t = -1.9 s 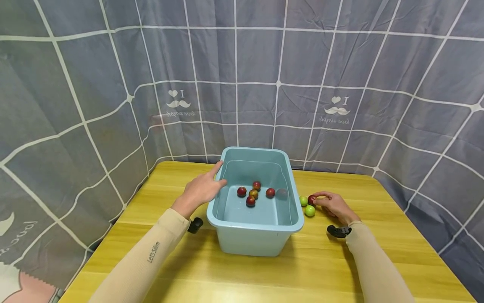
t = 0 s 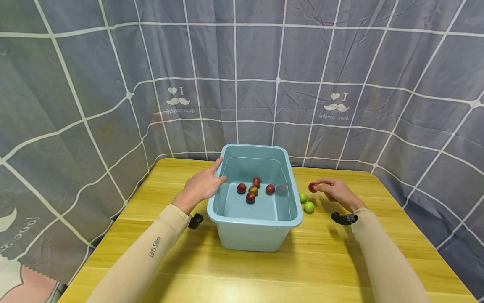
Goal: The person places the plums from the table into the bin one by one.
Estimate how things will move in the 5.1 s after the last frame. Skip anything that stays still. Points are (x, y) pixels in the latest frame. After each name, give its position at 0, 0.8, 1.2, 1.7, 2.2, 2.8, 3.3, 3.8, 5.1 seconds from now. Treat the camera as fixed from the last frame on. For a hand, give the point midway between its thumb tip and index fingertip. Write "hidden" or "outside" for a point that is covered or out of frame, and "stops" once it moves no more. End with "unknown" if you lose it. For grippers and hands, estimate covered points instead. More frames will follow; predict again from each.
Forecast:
dark red plum: (313, 187) (308, 173) (303, 166) (291, 159) (275, 158) (261, 165) (261, 176) (250, 205) (250, 205)
right hand: (312, 187) (307, 172) (301, 164) (291, 159) (276, 158) (263, 167) (261, 177) (261, 176) (293, 164)

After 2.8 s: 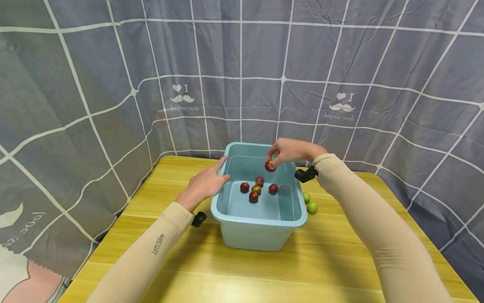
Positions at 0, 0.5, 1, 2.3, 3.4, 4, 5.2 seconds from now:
dark red plum: (270, 166) (270, 177) (260, 207) stops
right hand: (267, 167) (265, 176) (266, 176) (298, 164) (316, 189) (317, 201) (313, 207)

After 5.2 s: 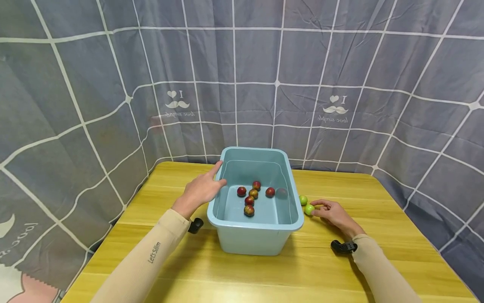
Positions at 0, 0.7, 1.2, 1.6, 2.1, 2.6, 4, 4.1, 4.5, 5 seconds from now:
green plum: (309, 210) (309, 210) (311, 209) (310, 207) (311, 193) (308, 174) (275, 162) (273, 162) (264, 167) (259, 176)
right hand: (309, 209) (309, 210) (311, 209) (310, 206) (310, 193) (308, 176) (273, 162) (270, 163) (262, 168) (258, 176)

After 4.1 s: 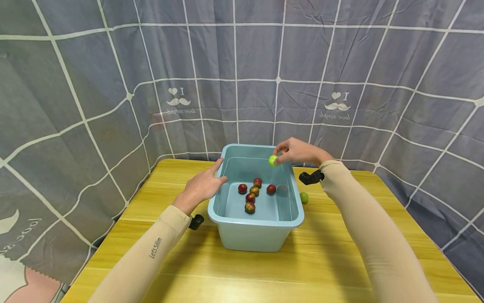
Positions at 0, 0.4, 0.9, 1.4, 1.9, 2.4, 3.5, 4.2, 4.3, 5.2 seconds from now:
green plum: (274, 160) (265, 165) (259, 173) (262, 180) (266, 202) stops
right hand: (271, 161) (263, 165) (258, 174) (260, 181) (262, 176) (271, 166) (305, 172) (305, 186) (305, 188) (302, 194)

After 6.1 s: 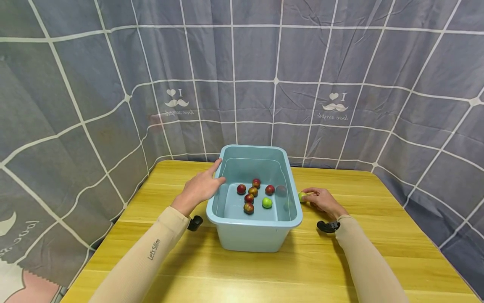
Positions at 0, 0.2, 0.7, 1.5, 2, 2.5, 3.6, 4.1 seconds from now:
green plum: (302, 197) (302, 197) (303, 194) (302, 170) (292, 160) (276, 158) (256, 184) (255, 207)
right hand: (299, 197) (300, 196) (301, 193) (300, 169) (290, 159) (272, 158) (252, 185) (254, 189)

